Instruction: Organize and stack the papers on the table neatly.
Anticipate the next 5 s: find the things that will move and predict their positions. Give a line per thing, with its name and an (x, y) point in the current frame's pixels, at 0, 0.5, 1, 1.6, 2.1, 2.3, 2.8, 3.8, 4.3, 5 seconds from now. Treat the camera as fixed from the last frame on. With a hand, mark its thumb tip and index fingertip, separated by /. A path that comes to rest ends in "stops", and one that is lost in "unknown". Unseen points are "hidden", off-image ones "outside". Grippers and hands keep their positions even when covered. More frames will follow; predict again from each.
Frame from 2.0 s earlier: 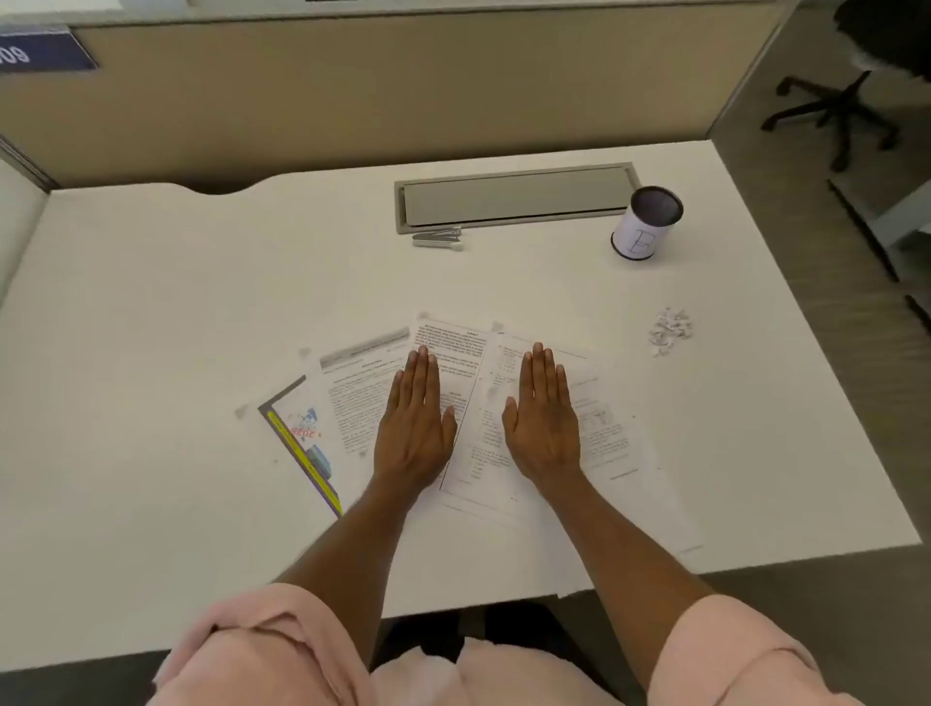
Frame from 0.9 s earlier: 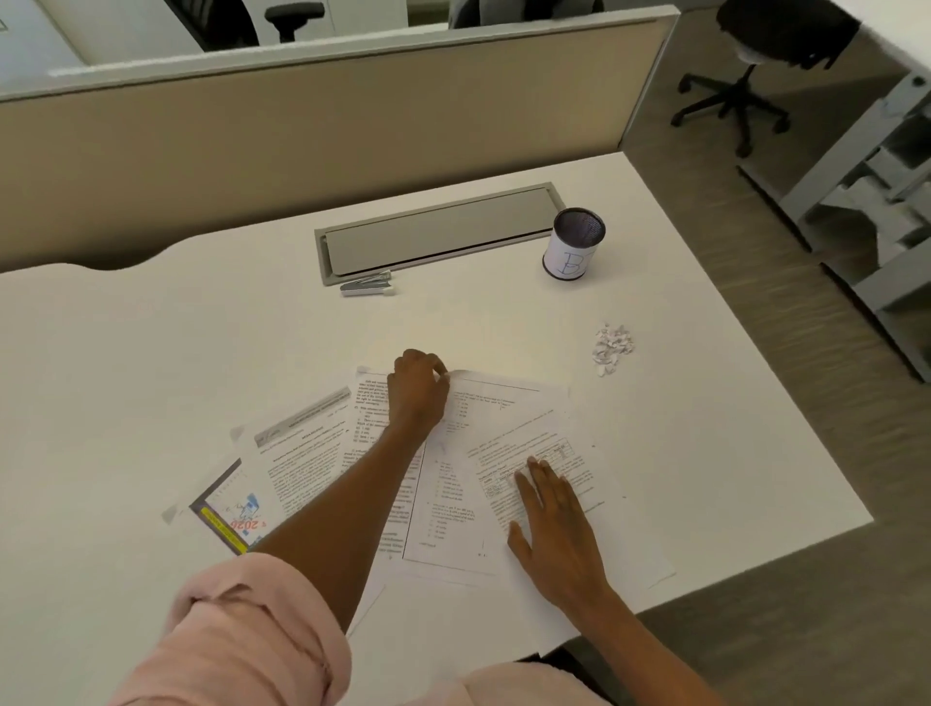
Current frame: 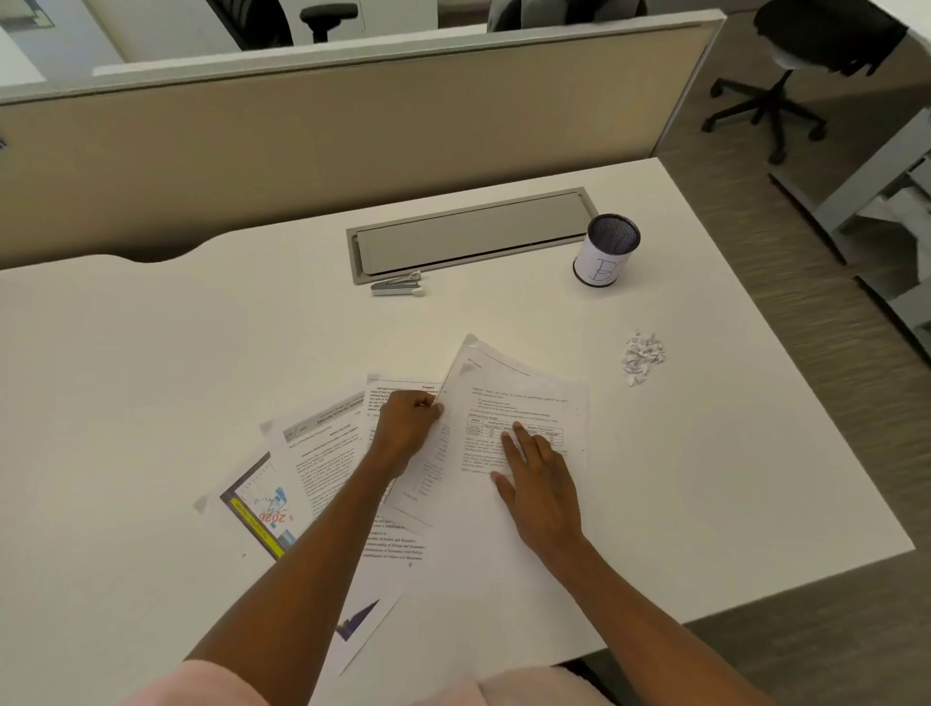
printed sheet with a table: (516, 473) (489, 457) (484, 442) (496, 488) (480, 504) (495, 485) (530, 463) (522, 537) hidden hidden
printed question sheet: (441, 451) (442, 392) hidden hidden hidden hidden hidden hidden hidden hidden
densely printed sheet (front page of the stack): (400, 517) (400, 517) (400, 517) (400, 517) (321, 547) (295, 527) (178, 588) (340, 584) (361, 556) (413, 526)
left hand: (438, 407)/(440, 424) (443, 422)/(442, 440) (428, 429)/(437, 422) (369, 439)/(345, 420) (349, 402)/(357, 404) (327, 377)/(331, 384) (254, 325)/(256, 327) (341, 374)/(343, 390) (337, 388)/(341, 389) (268, 437)/(252, 432)
right hand: (496, 479)/(509, 440) (477, 451)/(489, 415) (546, 415)/(585, 388) (533, 470)/(529, 455) (511, 480)/(508, 466) (532, 469)/(529, 453) (539, 444)/(537, 426) (481, 465)/(475, 444) (487, 438)/(470, 445) (494, 477)/(493, 460)

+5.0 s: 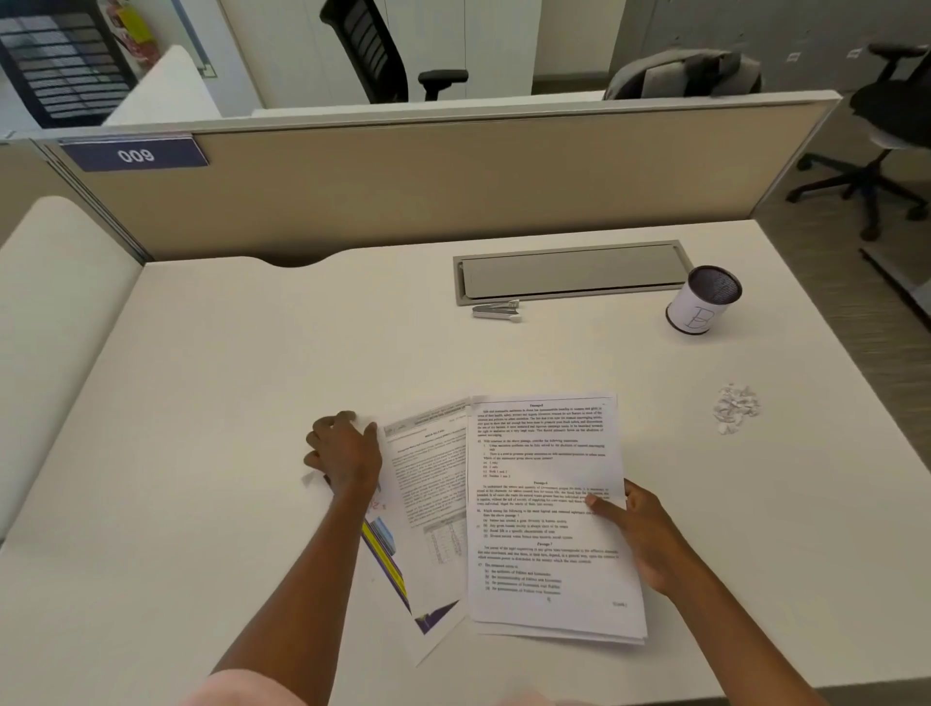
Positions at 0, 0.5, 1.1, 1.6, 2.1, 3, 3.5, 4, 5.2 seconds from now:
densely printed sheet (front page of the stack): (548, 509) (553, 501) (540, 506) (530, 487) (497, 497) (505, 528) (517, 528) (547, 457) (584, 431)
printed sheet with a grey header: (433, 495) (440, 486) (526, 401) hidden hidden hidden hidden hidden hidden
colourful sheet with a purple and yellow border: (386, 546) (386, 546) (386, 546) (386, 546) (380, 535) (405, 568) hidden hidden hidden
left hand: (371, 430)/(356, 424) (384, 402)/(382, 405) (479, 423)/(485, 421) (461, 417)/(462, 404) (330, 478)/(302, 458) (408, 449)/(414, 454) (468, 453)/(472, 441) (480, 392)/(486, 373) (522, 441)/(521, 417)
right hand: (585, 499)/(582, 482) (586, 492)/(583, 476) (569, 496)/(568, 480) (566, 480)/(561, 461) (540, 483)/(537, 473) (546, 508)/(542, 500) (550, 505)/(550, 492) (576, 433)/(571, 418) (572, 461)/(580, 434)

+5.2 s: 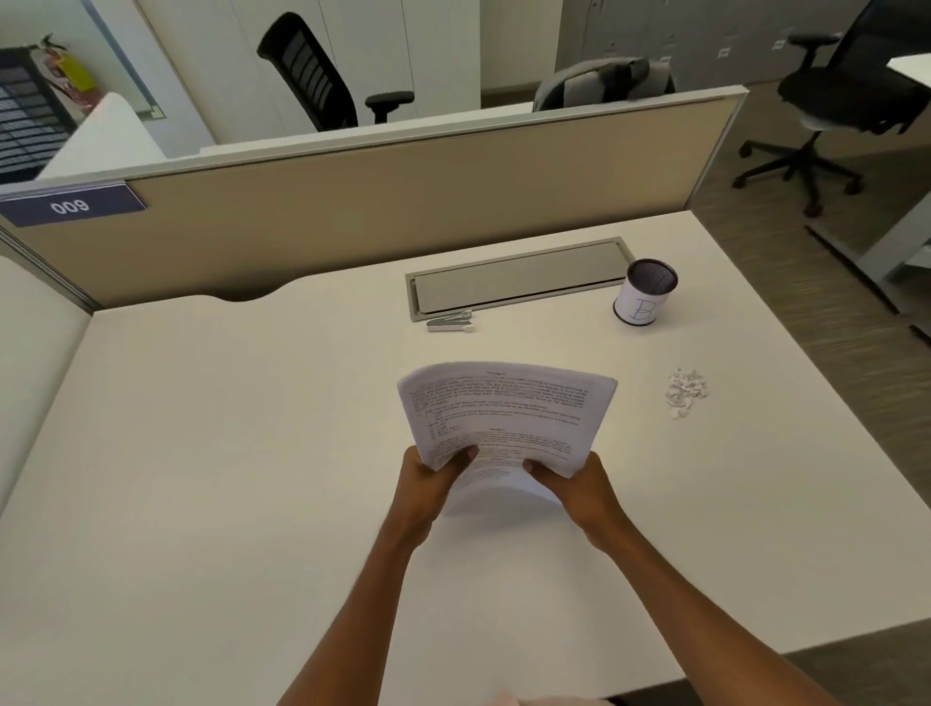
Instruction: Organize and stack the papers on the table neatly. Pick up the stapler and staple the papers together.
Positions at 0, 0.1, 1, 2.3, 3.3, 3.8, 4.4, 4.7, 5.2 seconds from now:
densely printed sheet (front page of the stack): (503, 434) (492, 412) (497, 439) (494, 444) (498, 474) (482, 458) (479, 450) (478, 454) (488, 481)
small grey stapler: (451, 322) (451, 322) (451, 322) (451, 322) (451, 322) (451, 322) (453, 327) (462, 313) (467, 362)
left hand: (474, 448)/(471, 425) (465, 439)/(462, 422) (398, 416)/(415, 410) (440, 428)/(443, 425) (437, 410)/(446, 410) (430, 400)/(436, 402) (430, 395)/(438, 396) (429, 398)/(438, 398) (442, 413)/(453, 416)
right hand: (524, 463)/(529, 435) (532, 454)/(532, 441) (570, 441)/(564, 434) (568, 406)/(598, 348) (531, 430)/(530, 424) (466, 336)/(473, 306) (464, 333)/(462, 328) (451, 330)/(453, 322) (449, 385)/(458, 366)

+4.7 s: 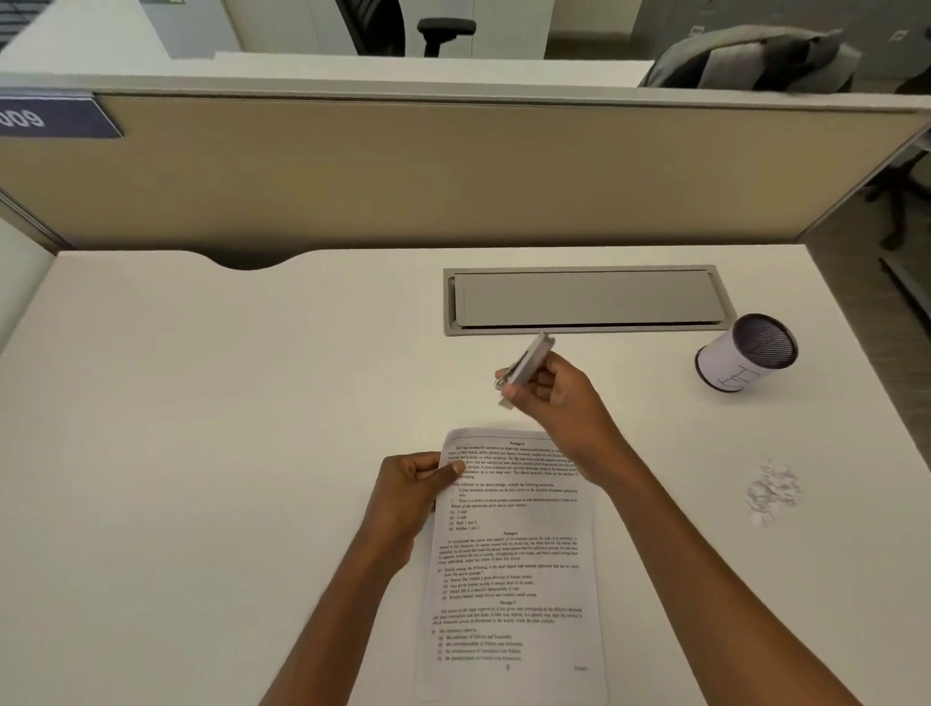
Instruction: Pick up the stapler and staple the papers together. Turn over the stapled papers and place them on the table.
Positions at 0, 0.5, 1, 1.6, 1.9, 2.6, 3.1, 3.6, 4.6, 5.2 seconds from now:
densely printed sheet (front page of the stack): (514, 556) (535, 636) (540, 698) outside outside (548, 700) (533, 650) (520, 610) (515, 587) outside
small grey stapler: (525, 367) (537, 472) (550, 527) (574, 550) (576, 557) (608, 495) (555, 383) (518, 357) (529, 374) (529, 374)
left hand: (460, 464)/(470, 464) (485, 524)/(497, 525) (508, 571)/(520, 575) (526, 591)/(539, 601) (524, 593)/(536, 603) (503, 575)/(517, 577) (476, 536)/(484, 537) (463, 510)/(471, 508) (426, 508)/(436, 492) (448, 529)/(465, 537)
right hand: (506, 387)/(509, 373) (506, 501)/(521, 475) (519, 560)/(529, 534) (537, 580)/(549, 554) (535, 584)/(551, 565) (596, 492)/(581, 479) (540, 393)/(547, 375) (527, 362)/(520, 364) (595, 498)/(573, 481) (722, 595)/(684, 552)

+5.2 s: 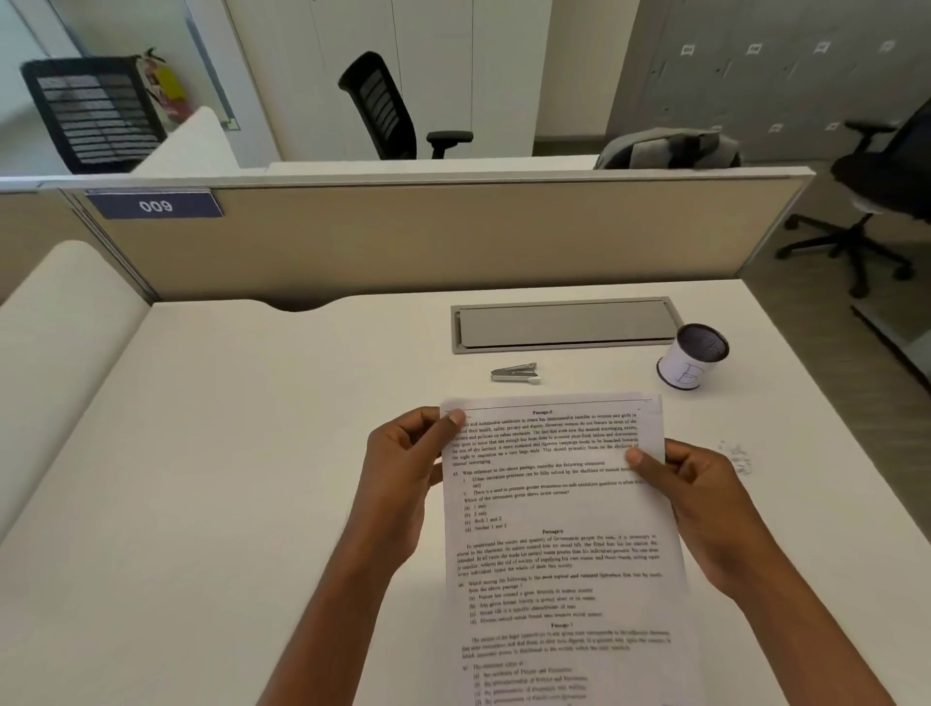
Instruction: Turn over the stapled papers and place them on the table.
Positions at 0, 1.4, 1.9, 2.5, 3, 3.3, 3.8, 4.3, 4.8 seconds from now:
densely printed sheet (front page of the stack): (564, 546) (459, 551) (522, 486) (508, 463) (491, 416) (455, 444) (437, 457) (411, 457) (402, 454)
right hand: (633, 454)/(614, 441) (528, 404)/(530, 398) (649, 363)/(648, 359) (613, 374)/(605, 399) (503, 417)/(510, 426) (521, 379)/(555, 340) (469, 483)/(466, 461) (455, 495)/(452, 483) (453, 491)/(456, 490)

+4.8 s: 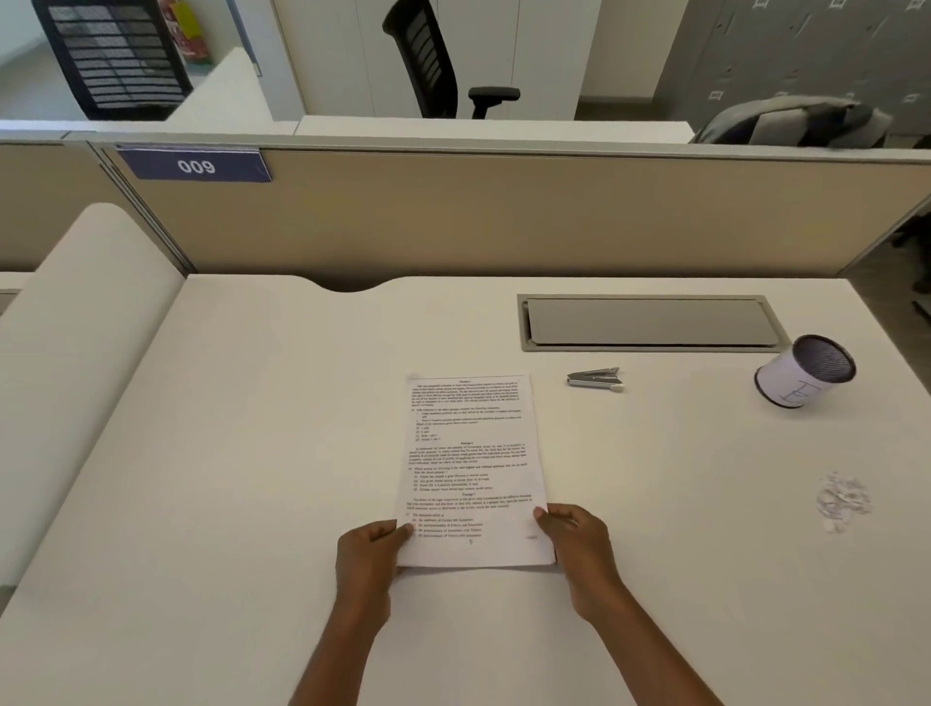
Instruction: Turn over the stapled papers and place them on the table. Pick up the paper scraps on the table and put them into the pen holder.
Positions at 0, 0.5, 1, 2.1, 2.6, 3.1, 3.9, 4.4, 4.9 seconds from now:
densely printed sheet (front page of the stack): (471, 466) (458, 413) (453, 356) stops
pinch of white paper scraps: (855, 496) (855, 496) (855, 496) (855, 496) (855, 496) (855, 496) (866, 481) (855, 351) (824, 375)
left hand: (409, 533)/(415, 531) (396, 471)/(390, 461) (390, 408)/(388, 398) (504, 466)/(483, 440) (745, 531)/(714, 497) (771, 524)/(748, 487) stops
right hand: (535, 515)/(537, 513) (522, 470)/(527, 453) (520, 406)/(517, 391) (599, 468)/(613, 433) (816, 536)/(817, 503) (865, 522)/(869, 470) (879, 490)/(875, 481) (864, 355)/(860, 346) (863, 343)/(842, 339)

